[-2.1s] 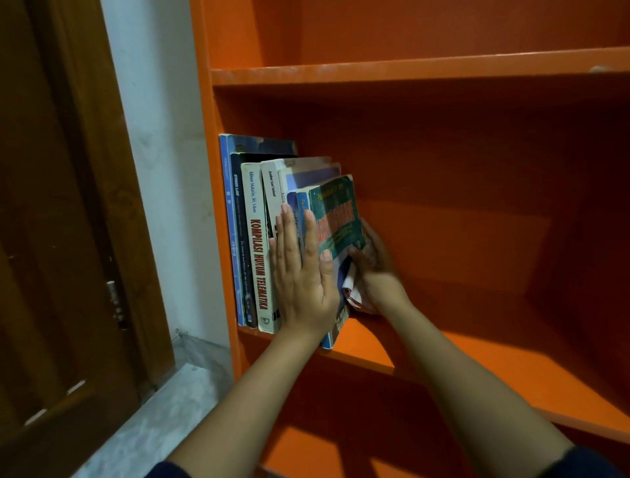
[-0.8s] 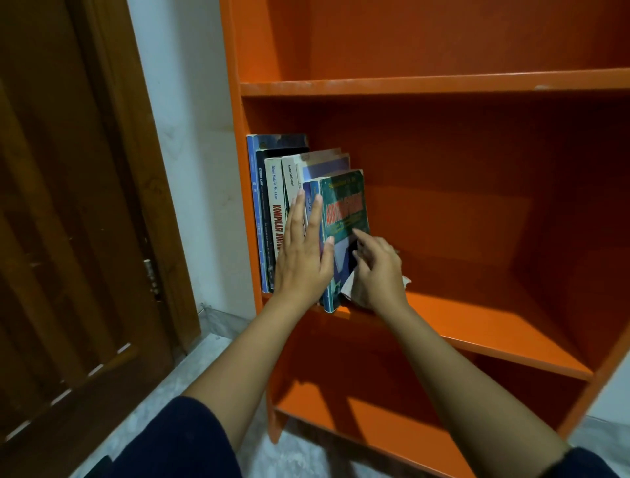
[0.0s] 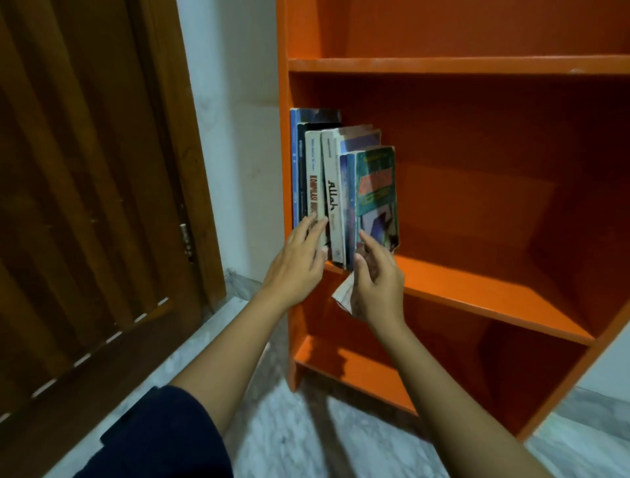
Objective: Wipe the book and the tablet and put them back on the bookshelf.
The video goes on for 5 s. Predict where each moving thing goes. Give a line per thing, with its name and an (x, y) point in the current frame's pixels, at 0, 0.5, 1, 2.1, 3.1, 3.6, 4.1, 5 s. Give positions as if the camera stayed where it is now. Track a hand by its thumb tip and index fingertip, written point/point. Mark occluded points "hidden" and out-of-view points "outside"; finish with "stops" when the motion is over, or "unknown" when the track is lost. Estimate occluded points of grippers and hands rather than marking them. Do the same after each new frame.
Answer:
pale checked rag: (345, 295) (239, 428) (238, 440) (333, 337) (301, 316) (278, 313) (260, 337) (281, 344)
black L-shaped metal bookend: hidden (159, 447) (175, 428) (367, 407) (361, 419) (344, 399) (318, 376) (329, 367)
left hand: (325, 242)/(325, 212) (152, 400)/(145, 382) (152, 413)/(156, 400) (270, 345)/(275, 325) (269, 335)/(275, 311) (261, 324)/(261, 295) (238, 334)/(251, 312) (224, 343)/(239, 317)
right hand: (358, 253)/(359, 230) (243, 391)/(239, 376) (239, 410)/(238, 392) (332, 335)/(351, 306) (307, 303)/(322, 270) (272, 316)/(274, 276) (257, 345)/(251, 306) (277, 382)/(248, 353)

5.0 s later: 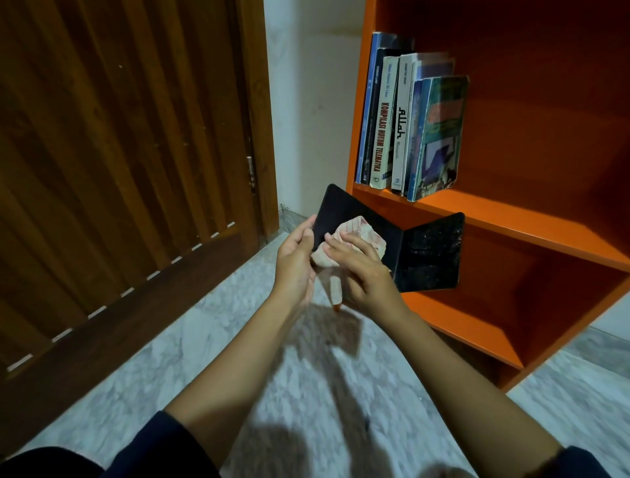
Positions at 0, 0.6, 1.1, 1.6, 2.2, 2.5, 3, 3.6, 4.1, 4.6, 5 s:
pale checked rag: (351, 239) (402, 247) (417, 246) (412, 263) (411, 231) (409, 230) (389, 252) (371, 283) (400, 245) (378, 309) (372, 269)
black L-shaped metal bookend: (396, 248) (347, 249) (357, 259) (354, 286) (365, 278) (366, 277) (375, 255) (355, 256) (360, 266) (343, 256) (349, 275)
left hand: (309, 233)/(318, 217) (278, 226)/(280, 210) (298, 237)/(295, 219) (313, 271)/(329, 262) (351, 251)/(361, 233) (354, 247)/(368, 232) (350, 251)/(361, 235) (334, 258)/(338, 233) (338, 252)/(344, 232) (316, 248)/(323, 225) (333, 256)/(343, 238)
right hand: (346, 267)/(326, 243) (419, 229)/(416, 211) (408, 249)/(423, 220) (405, 263)/(411, 237) (377, 253)/(376, 229) (371, 249)/(368, 223) (370, 261)/(364, 242) (378, 264)/(383, 246) (394, 254)/(383, 243) (381, 288)/(377, 273) (375, 250)/(370, 233)

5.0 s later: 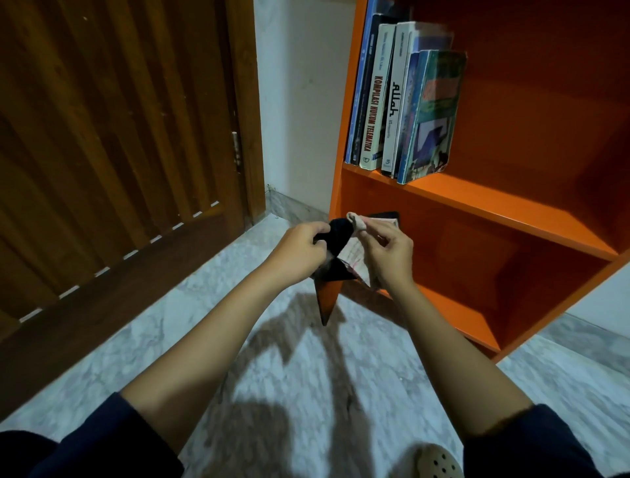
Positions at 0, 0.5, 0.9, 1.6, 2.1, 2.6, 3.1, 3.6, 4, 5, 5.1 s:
pale checked rag: (358, 252) (341, 259) (351, 304) (342, 254) (352, 240) (376, 251) (348, 243) (355, 181) (347, 226) (362, 242) (359, 237)
black L-shaped metal bookend: (335, 258) (358, 252) (343, 255) (322, 216) (321, 228) (333, 247) (328, 211) (345, 267) (329, 223) (325, 255) (325, 258)
left hand: (319, 237)/(330, 219) (322, 249)/(331, 231) (310, 249)/(314, 232) (282, 225)/(286, 213) (295, 208)/(298, 212) (309, 242)/(308, 204) (312, 235)/(309, 200) (337, 235)/(328, 191) (321, 233)/(310, 193) (300, 217)/(305, 201) (302, 222)/(308, 205)
right hand: (362, 233)/(358, 215) (346, 245)/(335, 229) (355, 282)/(345, 269) (335, 272)/(334, 245) (350, 255)/(336, 231) (383, 209)/(378, 199) (328, 249)/(325, 229) (335, 180)/(333, 153) (357, 213)/(362, 192) (369, 222)/(372, 204) (368, 220)/(375, 200)

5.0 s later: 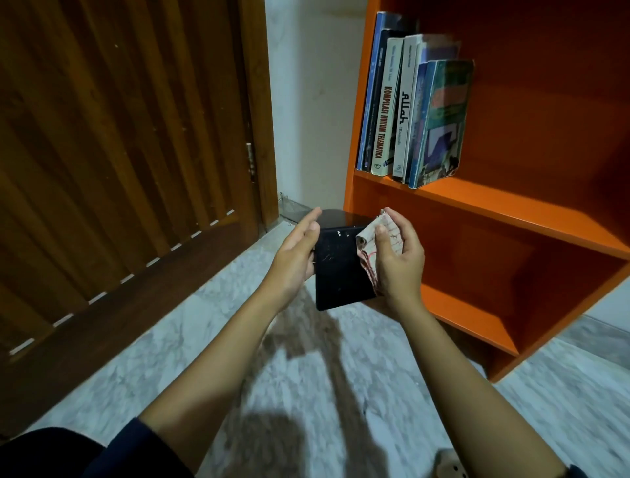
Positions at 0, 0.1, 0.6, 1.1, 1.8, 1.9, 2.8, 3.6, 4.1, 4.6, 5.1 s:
pale checked rag: (376, 244) (374, 240) (364, 231) (357, 252) (383, 258) (382, 262) (347, 358) (356, 392) (356, 392) (356, 392) hidden
black L-shaped metal bookend: (341, 258) (341, 261) (320, 230) (331, 222) (347, 242) (344, 244) (321, 291) (338, 254) (352, 224) (454, 160) (519, 127)
left hand: (316, 222)/(320, 207) (318, 226)/(323, 211) (312, 224)/(320, 210) (291, 218)/(301, 205) (314, 222)/(319, 211) (316, 229)/(320, 214) (314, 284)/(313, 282) (345, 263)/(352, 249) (375, 250)/(386, 236) (410, 148)/(422, 128) (425, 113)/(388, 94)
right hand: (382, 225)/(385, 209) (381, 224)/(387, 205) (331, 243)/(326, 212) (339, 278)/(324, 251) (382, 247)/(396, 227) (381, 251)/(396, 228) (349, 359)/(349, 352) (336, 292)/(360, 240) (359, 275)/(387, 224) (434, 214)/(487, 171) (481, 171)/(535, 149)

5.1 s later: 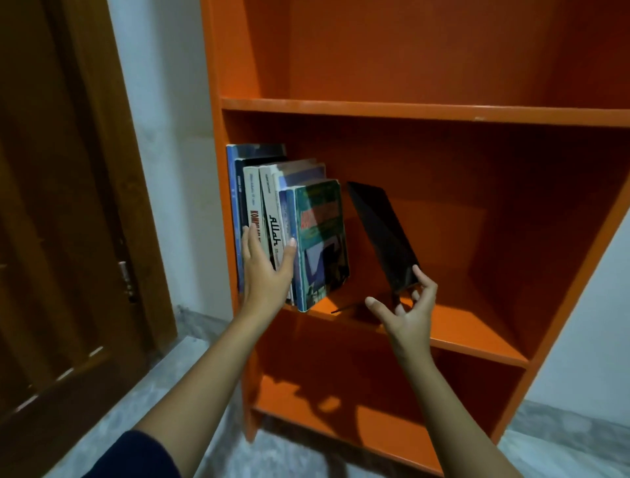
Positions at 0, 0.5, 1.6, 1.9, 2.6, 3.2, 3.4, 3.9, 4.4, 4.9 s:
black L-shaped metal bookend: (387, 246) (380, 264) (377, 284) (374, 283) (377, 284) (352, 282) (345, 271) (341, 265) (324, 254) (319, 250)
row of books: (289, 227) (289, 227) (286, 226) (289, 225) (292, 217) (293, 211) (291, 212) (287, 220) (283, 218) (280, 219)
left hand: (293, 239)/(253, 219) (300, 246)/(253, 220) (316, 263)/(247, 220) (319, 280)/(255, 225) (316, 262)/(257, 211) (316, 255)/(260, 203) (317, 258)/(259, 206) (313, 264)/(252, 217) (295, 244)/(274, 207) (295, 239)/(278, 209)
right hand: (362, 296)/(408, 265) (357, 300)/(399, 263) (372, 273)/(398, 243) (369, 273)/(395, 243) (374, 278)/(397, 244) (351, 272)/(372, 246) (337, 266)/(358, 243) (340, 258)/(349, 236) (332, 240)/(332, 240) (324, 238)/(324, 237)

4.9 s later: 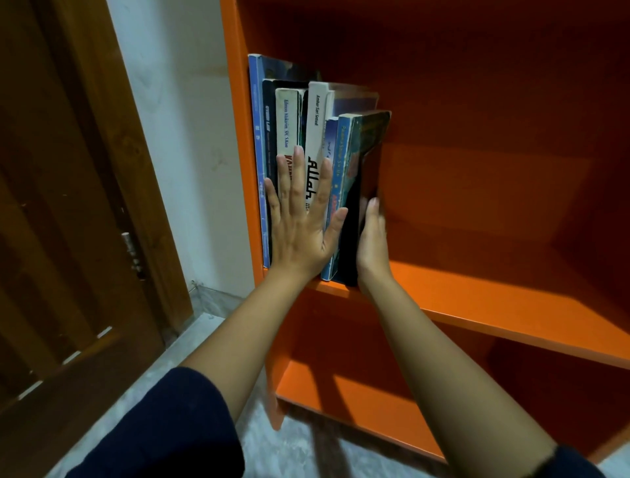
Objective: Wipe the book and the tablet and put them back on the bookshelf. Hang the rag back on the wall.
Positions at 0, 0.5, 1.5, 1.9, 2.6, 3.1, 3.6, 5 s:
pale checked rag: hidden hidden outside outside outside outside (232, 276) hidden
left hand: (340, 199)/(320, 154) (340, 202)/(323, 154) outside outside outside (276, 429)/(286, 416) (254, 233)/(256, 219) unknown
right hand: (373, 200)/(368, 200) (374, 205)/(367, 202) outside outside outside (302, 431)/(292, 415) (266, 238)/(261, 236) unknown

